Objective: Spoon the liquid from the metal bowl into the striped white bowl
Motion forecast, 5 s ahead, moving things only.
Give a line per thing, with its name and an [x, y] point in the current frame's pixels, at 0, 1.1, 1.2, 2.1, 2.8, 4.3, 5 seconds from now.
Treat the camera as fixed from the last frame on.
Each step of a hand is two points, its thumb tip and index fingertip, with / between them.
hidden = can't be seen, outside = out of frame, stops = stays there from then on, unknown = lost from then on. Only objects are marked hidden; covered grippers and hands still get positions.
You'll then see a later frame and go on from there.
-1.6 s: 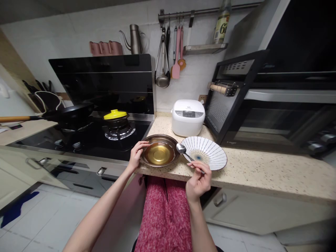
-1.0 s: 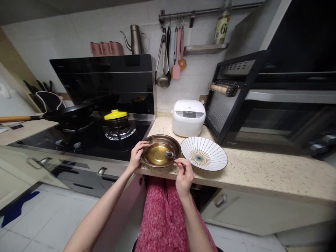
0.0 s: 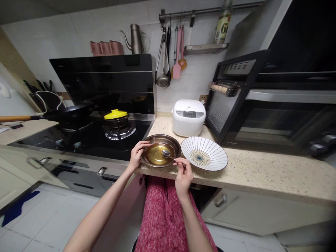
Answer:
metal spoon: [171, 157] [192, 156] [194, 156] [188, 156] [172, 159] [191, 156] [194, 157]
right hand: [181, 163]/[176, 163] [205, 167]/[201, 165] [203, 167]/[198, 165] [202, 169]/[196, 167] [179, 163]/[174, 163] [203, 168]/[198, 166] [197, 168]/[192, 164]

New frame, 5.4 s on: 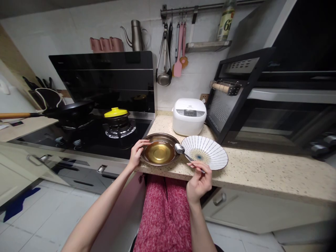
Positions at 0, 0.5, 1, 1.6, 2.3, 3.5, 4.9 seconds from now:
metal spoon: [186, 155] [174, 158] [169, 158] [171, 157] [179, 155] [194, 156] [169, 157]
right hand: [199, 168]/[194, 166] [182, 164]/[178, 163] [176, 161]/[172, 161] [180, 162]/[176, 162] [192, 165]/[187, 165] [194, 166]/[190, 164] [177, 162]/[172, 161]

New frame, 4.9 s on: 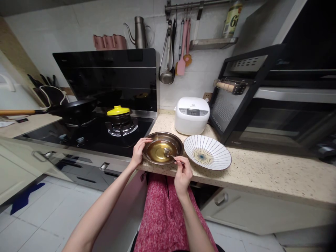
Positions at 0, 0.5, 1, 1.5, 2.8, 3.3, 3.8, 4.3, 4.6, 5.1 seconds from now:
metal spoon: [172, 156] [176, 156] [193, 155] [198, 157] [177, 157] [174, 157] [172, 156] [173, 156] [175, 156] [181, 155]
right hand: [180, 161]/[175, 161] [186, 164]/[181, 163] [207, 167]/[202, 166] [200, 164]/[199, 163] [183, 163]/[179, 162] [179, 161]/[175, 161] [179, 160]/[174, 160] [180, 161]/[176, 161] [183, 163]/[179, 162] [192, 165]/[187, 164]

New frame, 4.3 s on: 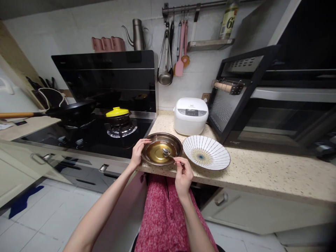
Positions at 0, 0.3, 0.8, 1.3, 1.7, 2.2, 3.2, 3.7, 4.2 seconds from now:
metal spoon: [172, 157] [174, 157] [180, 156] [193, 156] [194, 155] [195, 155] [172, 158] stops
right hand: [179, 162]/[175, 161] [182, 163]/[178, 162] [190, 165]/[186, 165] [205, 167]/[201, 165] [197, 168]/[193, 163] [199, 168]/[195, 165] [179, 161]/[175, 161] stops

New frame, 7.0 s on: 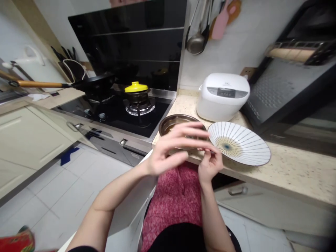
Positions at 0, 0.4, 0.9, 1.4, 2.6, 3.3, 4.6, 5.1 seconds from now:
metal spoon: hidden [193, 141] [195, 139] [207, 133] [236, 145] [196, 142] [192, 142] [191, 142]
left hand: [189, 151]/[206, 148] [165, 124]/[171, 123] [166, 128]/[172, 123] stops
right hand: [208, 148]/[202, 148] [204, 147]/[198, 146] [209, 148]/[203, 148] [222, 139]/[215, 139] [241, 157]/[234, 154] [204, 147]/[198, 147] stops

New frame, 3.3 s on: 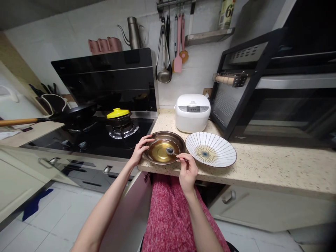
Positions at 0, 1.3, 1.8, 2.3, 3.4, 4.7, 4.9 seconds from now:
metal spoon: [175, 155] [172, 155] [172, 155] [172, 155] [180, 152] [202, 153] [204, 153]
right hand: [182, 158]/[178, 159] [181, 158]/[178, 157] [181, 157]/[178, 157] [183, 157]/[178, 157] [193, 157]/[188, 159] [206, 162]/[200, 161] [210, 163]/[205, 161]

